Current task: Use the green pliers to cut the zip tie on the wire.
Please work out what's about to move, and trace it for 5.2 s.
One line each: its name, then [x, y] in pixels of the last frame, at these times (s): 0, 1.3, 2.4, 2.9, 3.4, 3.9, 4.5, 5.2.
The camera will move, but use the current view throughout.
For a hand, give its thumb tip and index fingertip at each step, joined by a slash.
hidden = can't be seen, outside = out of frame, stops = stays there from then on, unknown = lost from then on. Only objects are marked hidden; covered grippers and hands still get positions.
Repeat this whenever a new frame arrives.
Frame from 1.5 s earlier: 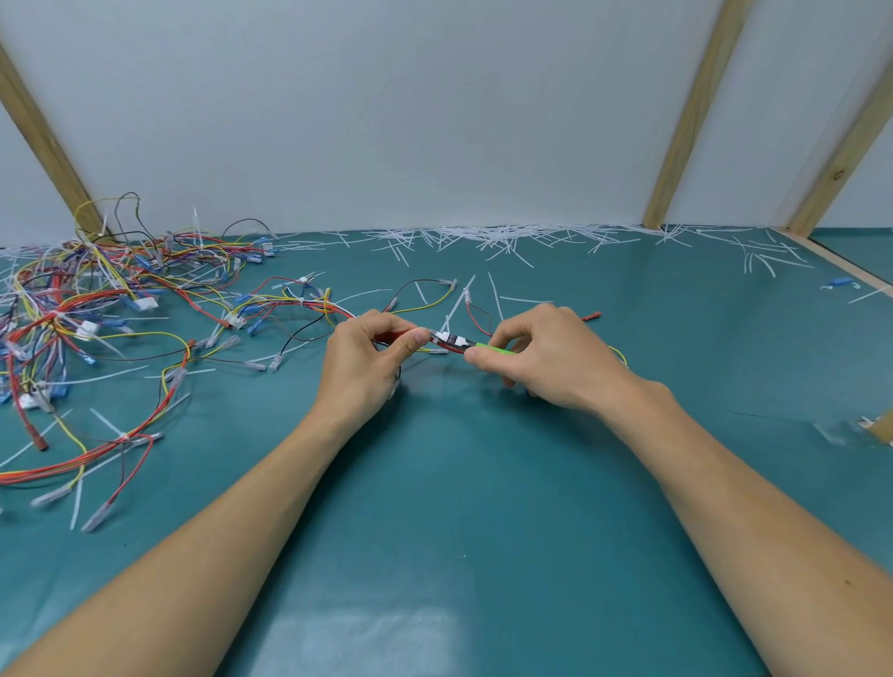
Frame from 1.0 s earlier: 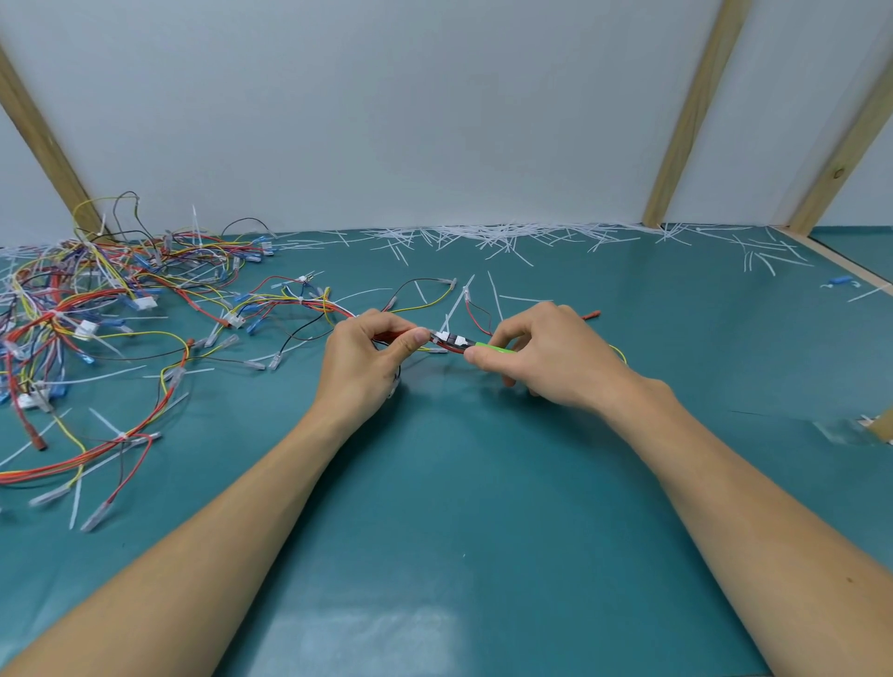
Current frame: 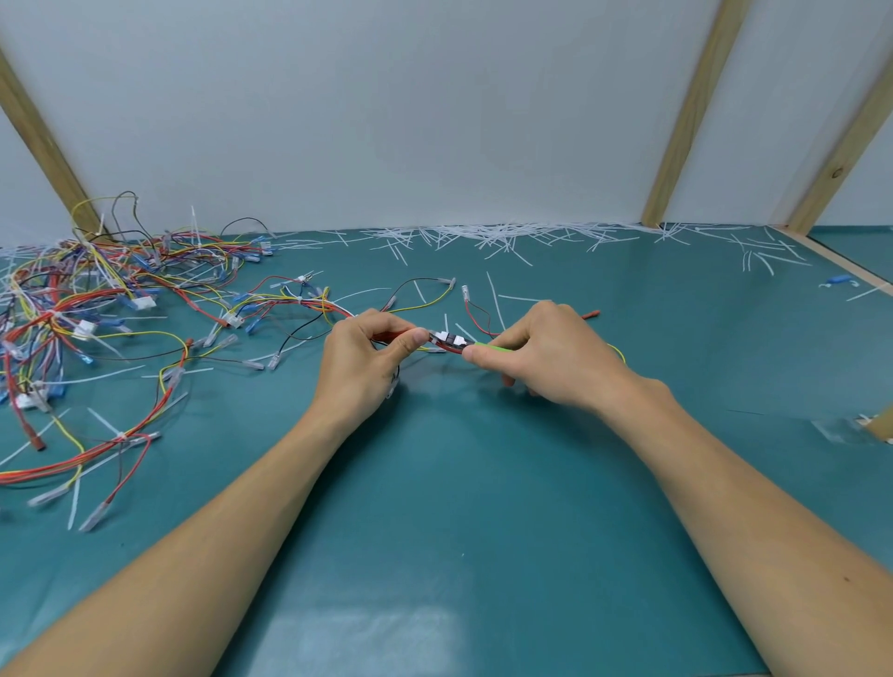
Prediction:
green-handled cutting pliers: [481, 346] [526, 301] [462, 312] [465, 317] [497, 314] [489, 327] [504, 311] [490, 345]
multicolored wire harness with zip ties: [405, 339] [412, 326] [360, 334] [350, 338] [339, 328] stops
left hand: [424, 331]/[425, 335] [421, 323]/[421, 334] [445, 329]/[451, 357] [438, 341]/[444, 368] [418, 341]/[421, 357] [420, 343]/[425, 359] [417, 338]/[420, 356] [412, 345]/[416, 367]
right hand: [463, 345]/[487, 377] [522, 329]/[528, 318] [463, 338]/[477, 317] [474, 344]/[481, 321] [481, 333]/[503, 318] [467, 342]/[486, 323] [487, 320]/[512, 309] [474, 360]/[501, 346]

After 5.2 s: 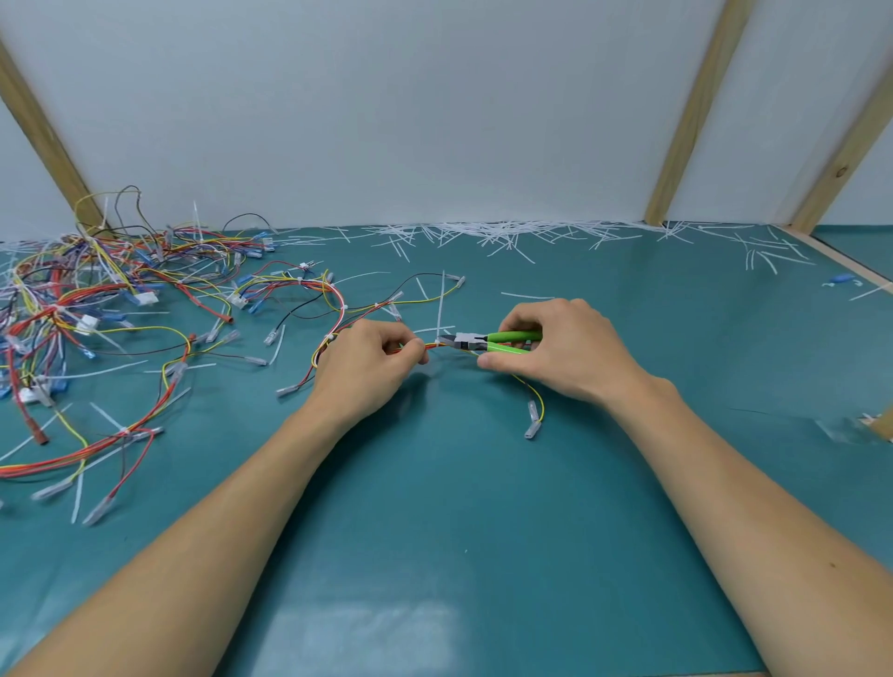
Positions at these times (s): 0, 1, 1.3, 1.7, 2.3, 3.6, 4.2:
green-handled cutting pliers: [493, 342] [492, 336] [493, 341] [494, 341] [483, 352] [479, 352] [490, 303]
multicolored wire harness with zip ties: [340, 321] [344, 320] [343, 320] [345, 319] [345, 320] [345, 319] [358, 331]
left hand: [415, 341]/[418, 364] [425, 341]/[433, 360] [425, 339]/[433, 354] [424, 336]/[432, 349] [424, 338]/[431, 357] [430, 341]/[436, 358] [432, 337]/[459, 310]
right hand: [477, 357]/[504, 343] [474, 348]/[503, 336] [476, 354]/[501, 344] [477, 355]/[507, 348] [468, 344]/[514, 364] [469, 346]/[518, 363] [480, 335]/[496, 324]

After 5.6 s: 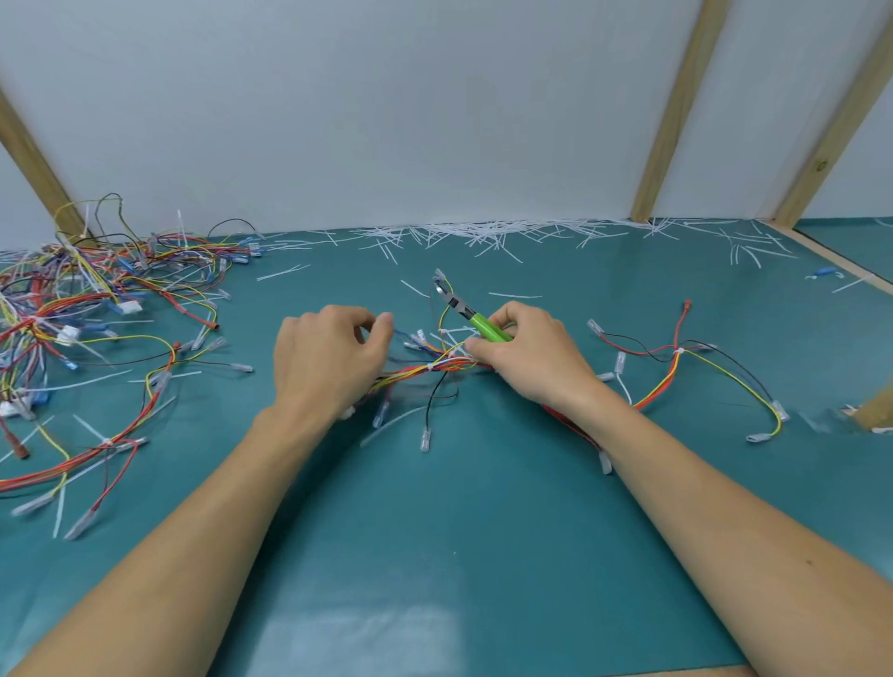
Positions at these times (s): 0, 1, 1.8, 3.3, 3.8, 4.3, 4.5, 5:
green-handled cutting pliers: [479, 321] [495, 305] [502, 279] [468, 310] [470, 310] [481, 316] [484, 327] [485, 327]
multicolored wire harness with zip ties: [474, 364] [471, 442] [474, 407] [471, 395] [477, 400] [467, 392] stops
left hand: [382, 311]/[373, 341] [435, 361]/[424, 377] [410, 304]/[409, 295] [428, 326]/[430, 330] [426, 324]/[436, 346] [405, 328]/[409, 345] [401, 330]/[405, 346] [408, 330]/[412, 341]
right hand: [464, 340]/[486, 340] [473, 320]/[476, 326] [464, 291]/[477, 301] [460, 336]/[462, 322] [463, 333]/[472, 320] [458, 336]/[485, 319] [461, 348]/[486, 327] [462, 348]/[487, 325]

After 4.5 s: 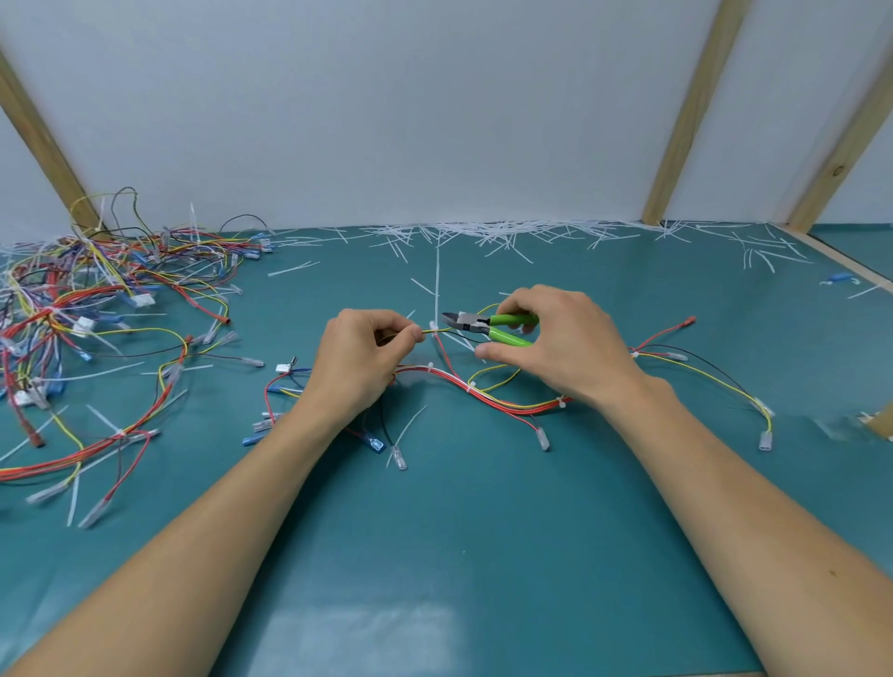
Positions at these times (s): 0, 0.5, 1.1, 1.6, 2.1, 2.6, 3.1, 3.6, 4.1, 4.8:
green-handled cutting pliers: [495, 327] [496, 326] [493, 324] [489, 336] [488, 339] [487, 338] [485, 347] stops
right hand: [472, 347]/[498, 326] [473, 347]/[498, 325] [472, 340]/[496, 325] [471, 349]/[493, 338] [471, 351]/[494, 345] [462, 337]/[480, 357] [484, 319]/[510, 362] stops

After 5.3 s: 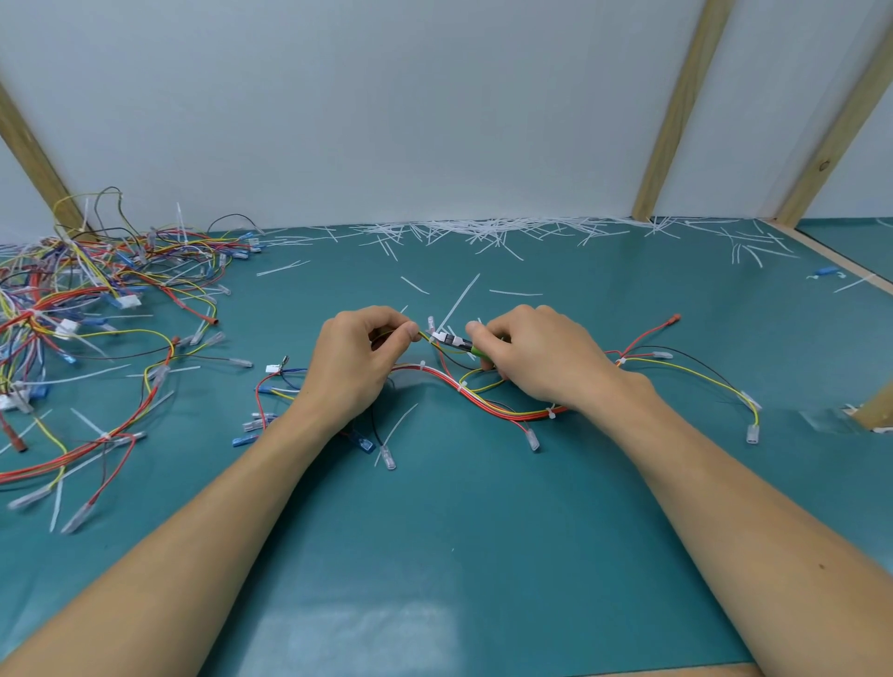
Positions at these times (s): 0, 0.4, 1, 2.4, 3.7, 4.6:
green-handled cutting pliers: [476, 349] [476, 348] [475, 346] [529, 257] [439, 343] [439, 343]
multicolored wire harness with zip ties: [472, 395] [472, 395] [471, 395] [487, 413] [499, 381] [480, 397]
left hand: [412, 324]/[416, 340] [413, 324]/[417, 341] [414, 326]/[418, 341] [419, 402]/[432, 387] [416, 319]/[415, 291] [397, 284]/[411, 310]
right hand: [469, 317]/[498, 355] [471, 317]/[497, 362] [472, 316]/[496, 360] [531, 275]/[539, 253] [439, 330]/[445, 346] [430, 325]/[416, 314]

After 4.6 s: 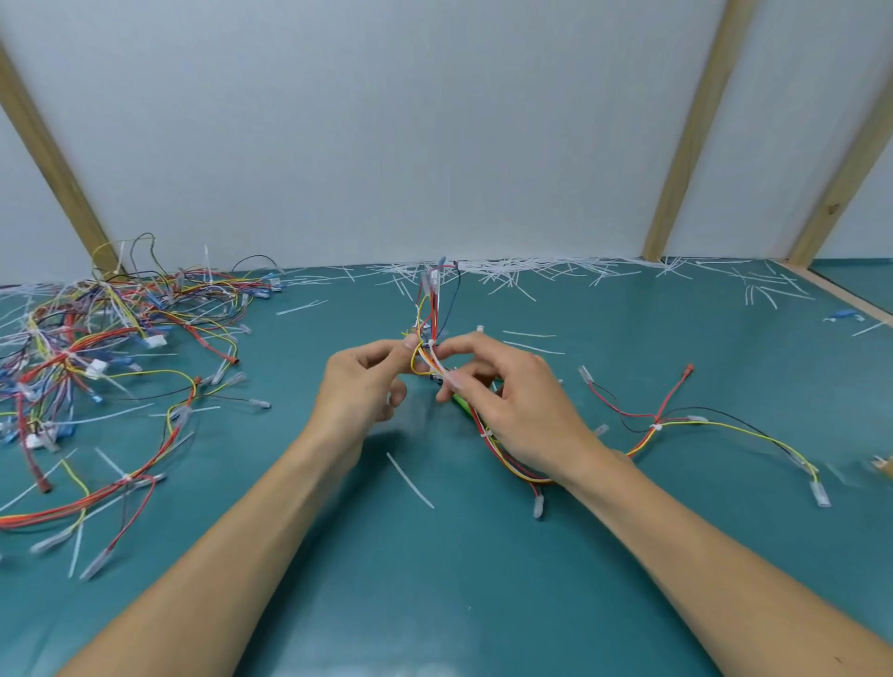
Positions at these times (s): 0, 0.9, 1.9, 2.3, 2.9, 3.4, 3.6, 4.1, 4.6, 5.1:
green-handled cutting pliers: [463, 402] [463, 402] [463, 402] [463, 402] [463, 396] [554, 282] [602, 269] [492, 306] [452, 358] [441, 357]
multicolored wire harness with zip ties: [495, 444] [484, 448] [497, 462] [501, 487] [503, 448] [516, 433] [507, 423] [502, 414] [501, 404] [498, 399]
left hand: [414, 330]/[428, 355] [432, 337]/[420, 336] [390, 315]/[393, 362] [422, 401]/[451, 399] [423, 383]/[429, 378] [428, 367]/[435, 369] [425, 360]/[429, 360] [425, 358]/[414, 374] [416, 344]/[413, 358] [414, 336]/[414, 345]
right hand: [447, 372]/[433, 361] [450, 380]/[444, 393] [479, 349]/[467, 356] [462, 374]/[460, 358] [464, 405]/[478, 394] [571, 301]/[559, 312] [613, 271]/[600, 283] [482, 326]/[502, 300] [451, 386]/[439, 358] [443, 381]/[431, 351]

